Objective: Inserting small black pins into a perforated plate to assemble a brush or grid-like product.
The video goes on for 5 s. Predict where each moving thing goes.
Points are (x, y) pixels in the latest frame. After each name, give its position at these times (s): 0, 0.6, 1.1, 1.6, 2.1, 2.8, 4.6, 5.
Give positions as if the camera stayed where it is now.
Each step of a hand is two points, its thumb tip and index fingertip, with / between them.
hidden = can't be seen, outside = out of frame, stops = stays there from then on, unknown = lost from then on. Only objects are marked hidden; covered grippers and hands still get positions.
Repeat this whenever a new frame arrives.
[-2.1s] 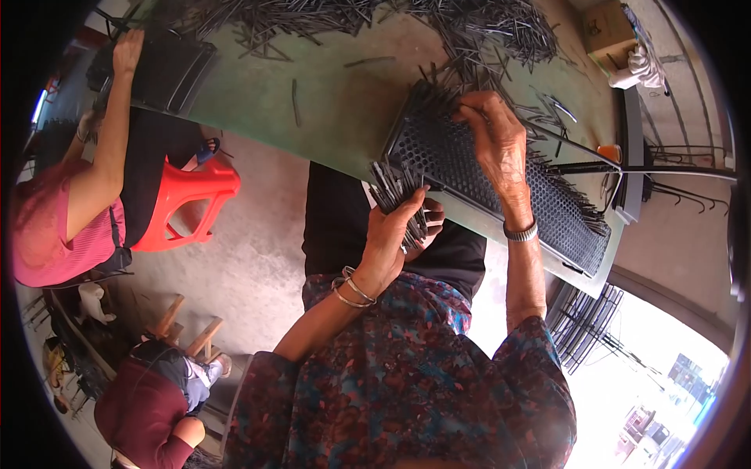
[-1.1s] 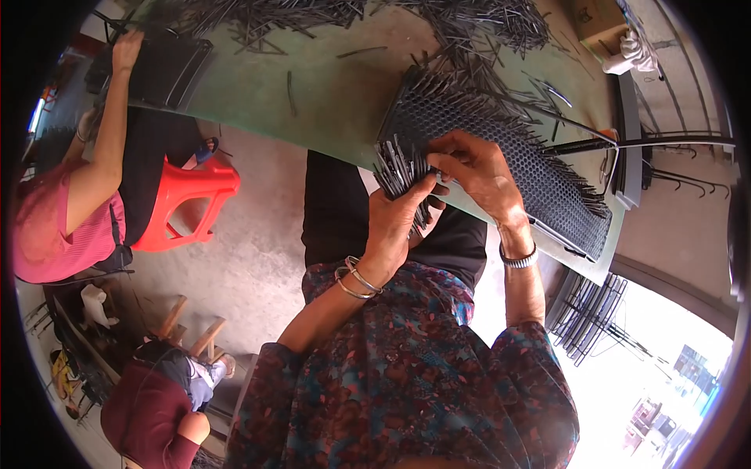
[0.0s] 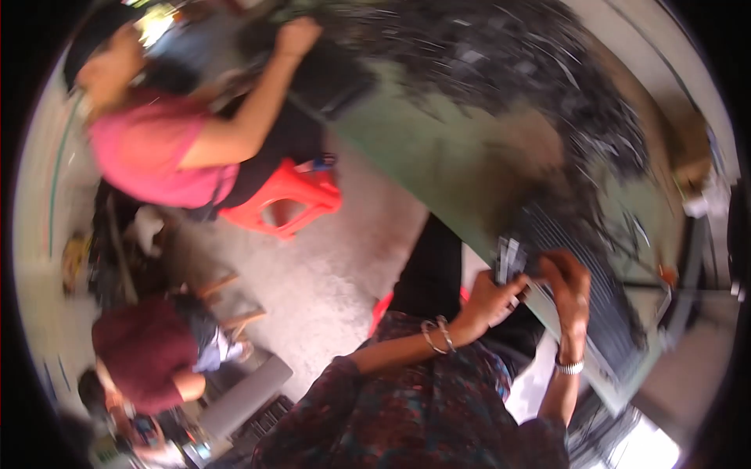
bundle of black pins: (509, 260) (508, 252) (492, 250) (492, 254) (481, 191) (480, 206) (500, 296) (507, 293)
left hand: (519, 276)/(517, 285) (518, 265)/(516, 274) (508, 255)/(511, 268) (509, 252)/(502, 273) (492, 185)/(479, 179) (494, 201)/(499, 209) (521, 298)/(517, 307) (521, 298)/(519, 309)
right hand: (542, 262)/(538, 256) (538, 253)/(536, 250) (571, 246)/(567, 244) (582, 250)/(577, 248) (581, 261)/(578, 258) (539, 227)/(537, 225) (603, 237)/(602, 231) (587, 217)/(586, 212)

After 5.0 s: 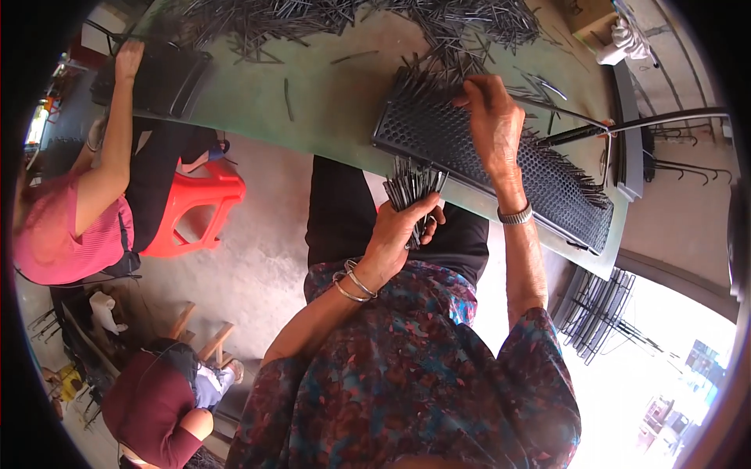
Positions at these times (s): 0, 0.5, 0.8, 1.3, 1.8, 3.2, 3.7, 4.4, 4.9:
bundle of black pins: (413, 196) (400, 189) (400, 183) (397, 175) (402, 171) (417, 184) stops
left hand: (431, 194)/(436, 207) (422, 182)/(425, 203) (422, 176)/(425, 195) (418, 168)/(422, 178) (429, 166)/(432, 173) (436, 183)/(443, 187) (436, 182)/(443, 186) (437, 177)/(445, 184) (442, 174)/(445, 185)
right hand: (472, 83)/(470, 79) (469, 83)/(468, 76) (456, 89)/(456, 83) (459, 88)/(461, 81) (439, 149)/(436, 140) (495, 97)/(493, 92) (492, 95)/(491, 89) (469, 102)/(468, 91) (472, 103)/(475, 93)

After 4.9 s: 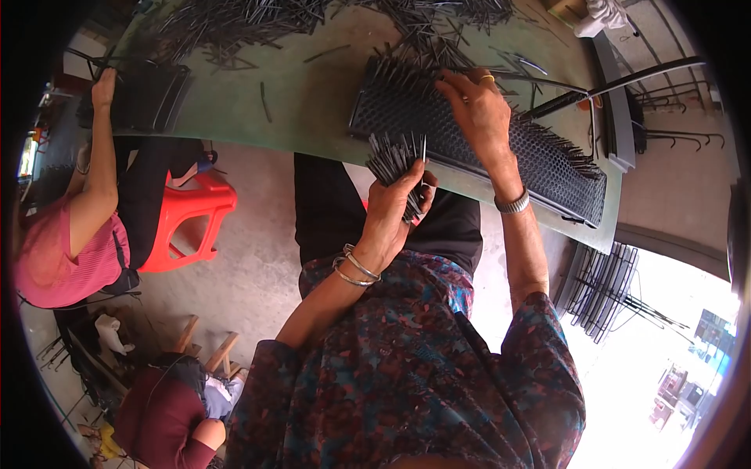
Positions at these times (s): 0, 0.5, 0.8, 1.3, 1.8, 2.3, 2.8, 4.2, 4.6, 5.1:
bundle of black pins: (399, 168) (401, 168) (405, 167) (409, 169) (411, 173) (411, 164) (411, 166) (422, 172) stops
left hand: (421, 160)/(427, 171) (429, 165)/(432, 166) (435, 167)/(435, 169) (436, 165)/(437, 172) (429, 169)/(437, 178) (432, 160)/(442, 167) (436, 163)/(440, 169) (443, 169)/(451, 176) stops
right hand: (446, 86)/(448, 76) (438, 147)/(436, 145) (445, 148)/(442, 144) (487, 91)/(487, 86) (466, 88)/(468, 82) (459, 81)/(462, 74) (442, 142)/(439, 136) (497, 85)/(498, 80) (493, 83)/(491, 77) (482, 89)/(480, 79)

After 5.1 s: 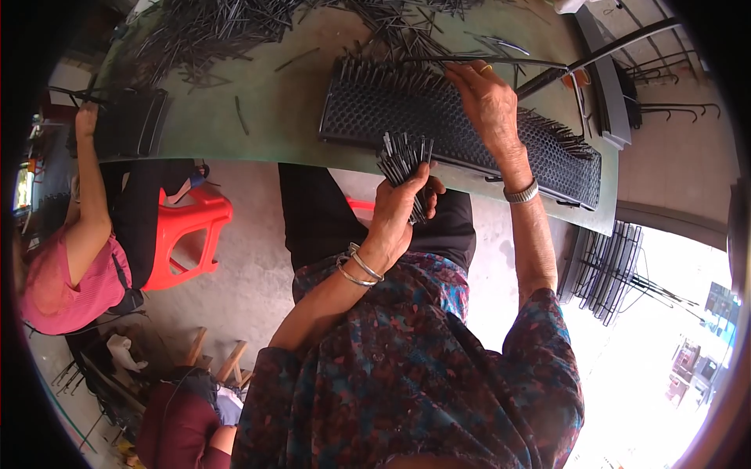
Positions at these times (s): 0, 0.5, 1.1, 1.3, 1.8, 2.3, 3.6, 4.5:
right hand: (457, 76)/(454, 65) (461, 76)/(467, 70) (439, 137)/(434, 136) (435, 142)/(432, 141) (439, 142)/(436, 139) (478, 75)/(478, 69) (458, 73)/(458, 67) (448, 71)/(451, 65)

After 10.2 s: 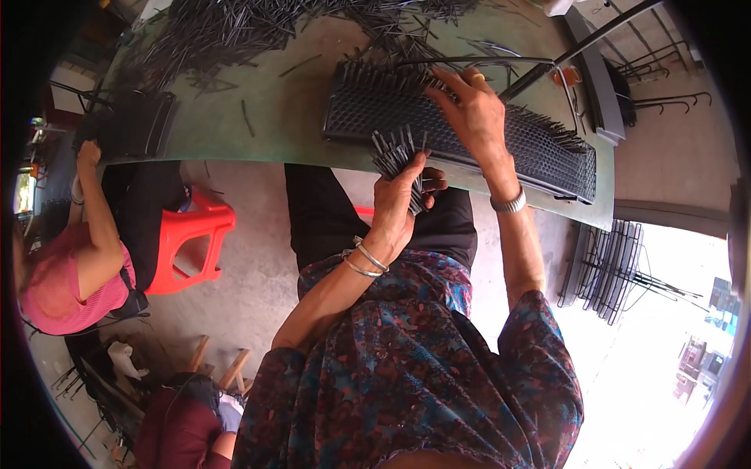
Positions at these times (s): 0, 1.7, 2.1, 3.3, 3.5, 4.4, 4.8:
right hand: (434, 94)/(435, 83) (475, 71)/(479, 66) (461, 84)/(467, 76) (474, 74)/(477, 69) (470, 79)/(472, 74) stops

